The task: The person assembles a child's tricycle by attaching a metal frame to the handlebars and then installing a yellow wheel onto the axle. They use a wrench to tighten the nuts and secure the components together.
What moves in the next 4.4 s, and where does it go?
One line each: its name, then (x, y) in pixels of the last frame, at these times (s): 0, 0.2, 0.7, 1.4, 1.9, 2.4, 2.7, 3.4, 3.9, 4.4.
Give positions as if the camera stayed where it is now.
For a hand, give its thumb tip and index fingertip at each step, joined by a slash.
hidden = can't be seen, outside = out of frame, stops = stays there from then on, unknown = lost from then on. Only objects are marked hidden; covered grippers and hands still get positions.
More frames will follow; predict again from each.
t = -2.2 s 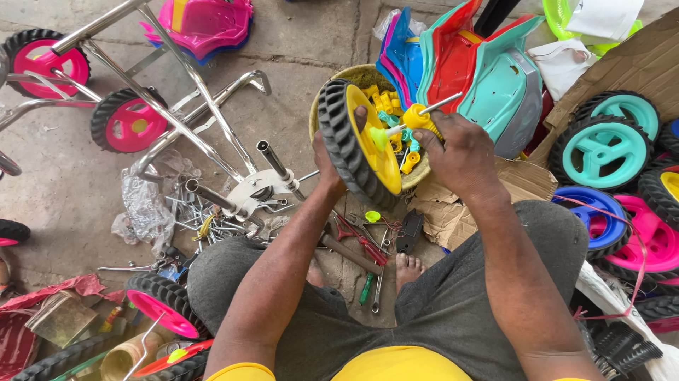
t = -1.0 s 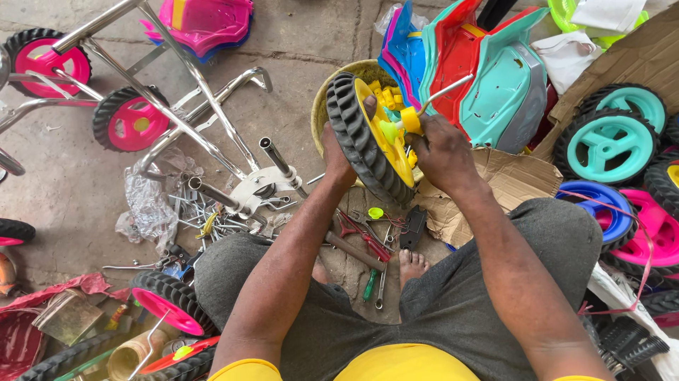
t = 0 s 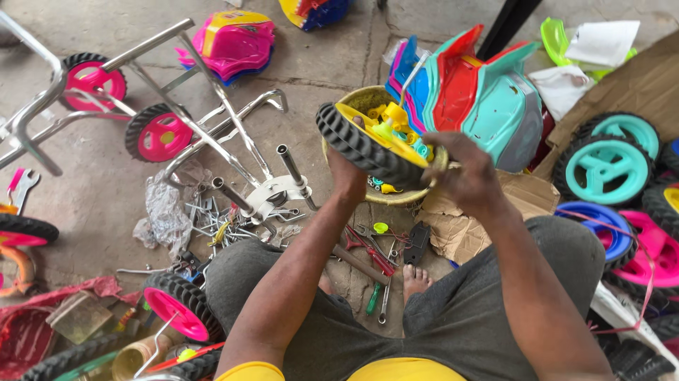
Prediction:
yellow wheel with black tyre and crank axle: (376, 146) (379, 143) (408, 166) (370, 212) (373, 184) (389, 163) (394, 165) (393, 171) (392, 169) (363, 165)
yellow plastic axle bracket: (395, 114) (395, 107) (399, 130) (362, 172) (339, 156) (345, 140) (346, 150) (341, 163) (343, 159) (331, 172)
left hand: (357, 122)/(358, 119) (363, 135)/(365, 128) (358, 229)/(350, 228) (360, 150)/(377, 155) (328, 146)/(339, 133) (329, 131)/(340, 116) (336, 140)/(353, 135) (366, 186)/(362, 147) (365, 168)/(363, 155) (341, 158)/(342, 157)
right hand: (423, 166)/(431, 129) (403, 187)/(417, 136) (444, 166)/(442, 137) (390, 199)/(374, 191) (415, 180)/(415, 173) (432, 180)/(428, 175) (438, 180)/(434, 179) (440, 176)/(432, 172) (438, 171)/(431, 169) (447, 148)/(434, 151)

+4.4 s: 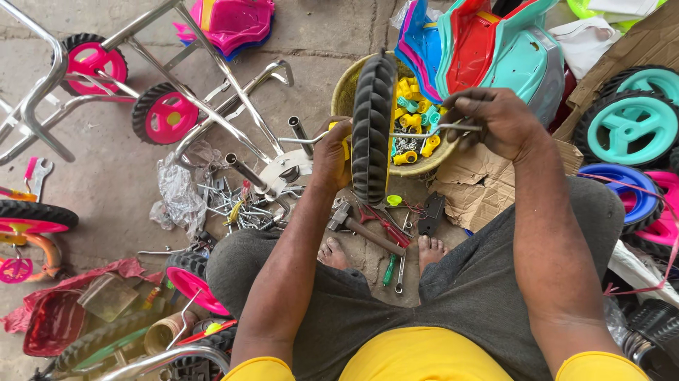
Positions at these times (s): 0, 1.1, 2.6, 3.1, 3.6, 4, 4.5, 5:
yellow wheel with black tyre and crank axle: (373, 127) (353, 93) (383, 111) (397, 112) (411, 102) (373, 106) (366, 105) (364, 103)
yellow plastic axle bracket: (341, 138) (322, 118) (342, 125) (351, 121) (361, 111) (337, 120) (329, 116) (337, 126)
lime green plastic bushing: (394, 200) hidden (472, 89) (443, 95) (417, 100) (399, 104) (396, 101) (388, 101)
left hand: (350, 122)/(351, 120) (324, 99)/(328, 92) (353, 114)/(354, 109) (356, 109)/(367, 107) (379, 113)/(369, 80) (351, 108)/(353, 93) (344, 106)/(358, 103) (331, 100)/(352, 94)
right hand: (462, 102)/(449, 107) (396, 215)/(394, 213) (496, 88)/(474, 83) (417, 107)/(410, 101) (430, 108)/(414, 101) (405, 115)/(403, 97) (396, 118)/(402, 101) (391, 111)/(394, 98)

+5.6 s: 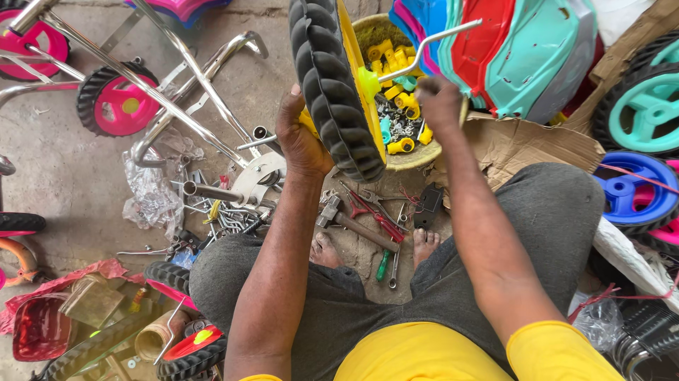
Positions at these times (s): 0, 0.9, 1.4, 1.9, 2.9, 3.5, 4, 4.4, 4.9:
yellow wheel with black tyre and crank axle: (337, 85) (333, 84) (356, 90) (355, 96) (354, 98) (349, 98) (347, 92) (344, 90) (359, 95)
yellow plastic axle bracket: (308, 120) (305, 124) (317, 125) (317, 131) (320, 132) (319, 128) (314, 123) (314, 123) (329, 123)
lime green plastic bushing: (368, 81) (363, 70) (390, 87) (386, 96) (383, 98) (379, 96) (373, 95) (371, 91) (387, 85)
small metal washer: hidden hidden hidden hidden (446, 63) (397, 96) (389, 90) (384, 87) hidden
left hand: (297, 90)/(319, 79) (283, 94)/(302, 81) (302, 94)/(318, 86) (303, 99)/(321, 93) (309, 97)/(329, 92) (310, 96)/(332, 83) (306, 96)/(331, 83) (307, 93)/(326, 84) (315, 93)/(335, 78)
right hand: (417, 93)/(418, 83) (384, 134)/(384, 128) (370, 149)/(367, 136) (377, 135)/(380, 132) (451, 63)/(444, 58) (386, 109)/(389, 80) (392, 105)/(383, 84) (396, 94)/(392, 86) (500, 45)/(508, 35)

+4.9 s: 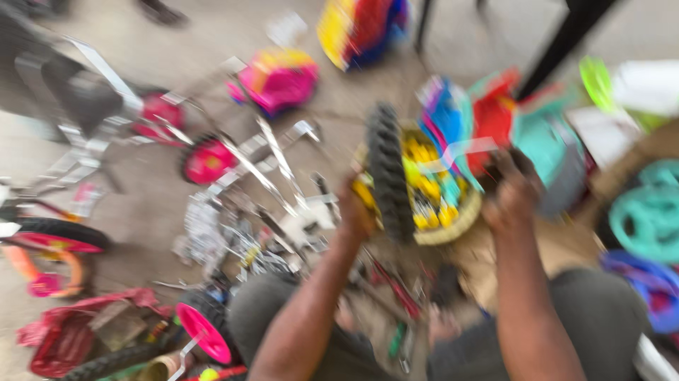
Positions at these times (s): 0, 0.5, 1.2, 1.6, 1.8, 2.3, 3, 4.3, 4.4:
yellow wheel with black tyre and crank axle: (389, 175) (378, 187) (396, 182) (406, 176) (393, 164) (344, 155) (360, 139) (380, 162) (381, 161)
yellow plastic axle bracket: (363, 193) (349, 205) (365, 197) (373, 190) (362, 183) (320, 184) (336, 169) (348, 187) (350, 187)
lime green plastic bushing: (412, 170) (400, 182) (416, 176) (427, 167) (411, 154) (362, 149) (384, 139) hidden hidden
left hand: (356, 169)/(372, 160) (344, 179)/(366, 167) (358, 171)/(378, 166) (365, 162)/(386, 155) (352, 156)/(371, 149) (310, 162)/(327, 151) (324, 145)/(346, 134) (338, 159)/(352, 154) (338, 160)/(353, 155)
right hand: (501, 154)/(506, 148) (486, 145)/(490, 146) (443, 168)/(443, 167) (458, 165)/(449, 159) (463, 162)/(445, 160) (484, 171)/(479, 172) (429, 221)/(425, 208) (528, 133)/(531, 118) (525, 131)/(526, 117)

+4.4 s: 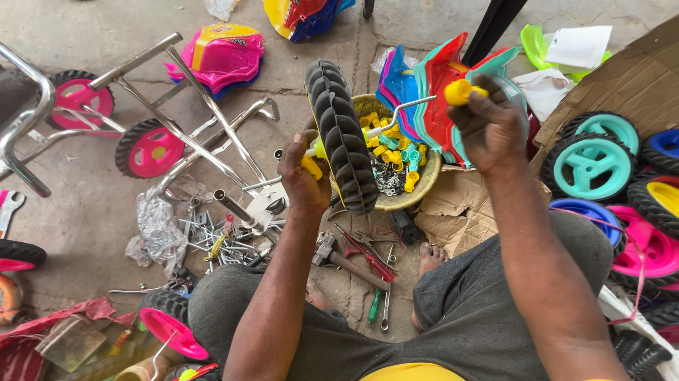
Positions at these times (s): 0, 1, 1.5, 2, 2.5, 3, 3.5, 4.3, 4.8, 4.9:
yellow wheel with black tyre and crank axle: (341, 137) (346, 138) (321, 145) (325, 142) (292, 129) (298, 143) (286, 121) (209, 166) (216, 166) (216, 164)
yellow plastic axle bracket: (311, 166) (316, 167) (307, 169) (296, 171) (261, 165) (277, 174) (248, 162) (190, 202) (197, 200) (198, 202)
lime green plastic bushing: hidden (366, 135) (348, 137) (352, 138) (320, 130) (323, 135) (291, 142) (239, 155) stops
yellow plastic axle bracket: (463, 93) (432, 99) (389, 114) (384, 112) (347, 106) (350, 123) (332, 112) (258, 139) (270, 138) (266, 138)
left hand: (295, 138)/(311, 133) (302, 140)/(315, 134) (279, 140)/(295, 130) (281, 142)/(293, 139) (243, 133)/(264, 130) (262, 146)/(280, 137) (220, 136)/(245, 126) (167, 186)/(176, 174) (168, 186)/(179, 181) (168, 184)/(183, 182)
right hand: (478, 94)/(477, 80) (448, 97)/(435, 105) (397, 126)/(388, 116) (384, 128)/(382, 123) (352, 118)/(354, 111) (348, 136)/(350, 116) (334, 131)/(323, 114) (255, 169)/(250, 139) (250, 165)/(247, 131) (249, 165)/(243, 132)

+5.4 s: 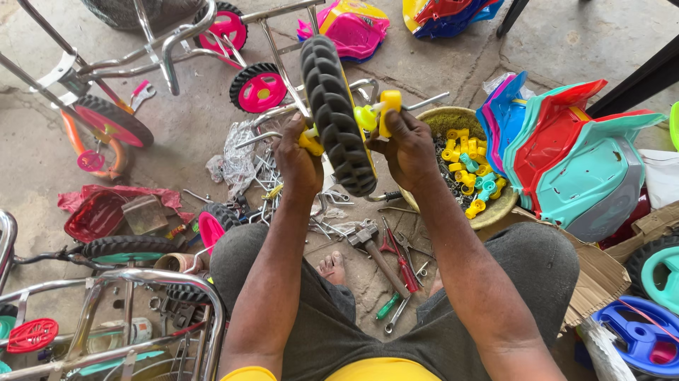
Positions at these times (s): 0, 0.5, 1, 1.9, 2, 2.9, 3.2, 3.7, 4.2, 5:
yellow wheel with black tyre and crank axle: (338, 115) (340, 121) (340, 120) (337, 121) (336, 122) (335, 118) (343, 120) (345, 121) (344, 126) (350, 128)
yellow plastic axle bracket: (389, 109) (390, 119) (396, 116) (400, 117) (394, 116) (392, 112) (400, 119) (406, 119) (392, 124) (386, 126)
left hand: (295, 116)/(310, 119) (297, 117)/(306, 120) (298, 118)/(310, 124) (296, 120)/(308, 124) (295, 120)/(307, 120) (295, 122)/(310, 117) (303, 119)/(315, 127) (301, 117)/(318, 125) (292, 118)/(307, 144) (302, 128)/(316, 134)
right hand: (393, 114)/(378, 107) (373, 141)/(373, 109) (376, 136)/(381, 104) (385, 128)/(387, 104) (390, 127)/(385, 108) (387, 131)/(383, 100) (375, 139)/(381, 109) (378, 132)/(375, 114) (373, 141)/(375, 143) (370, 142)/(365, 125)

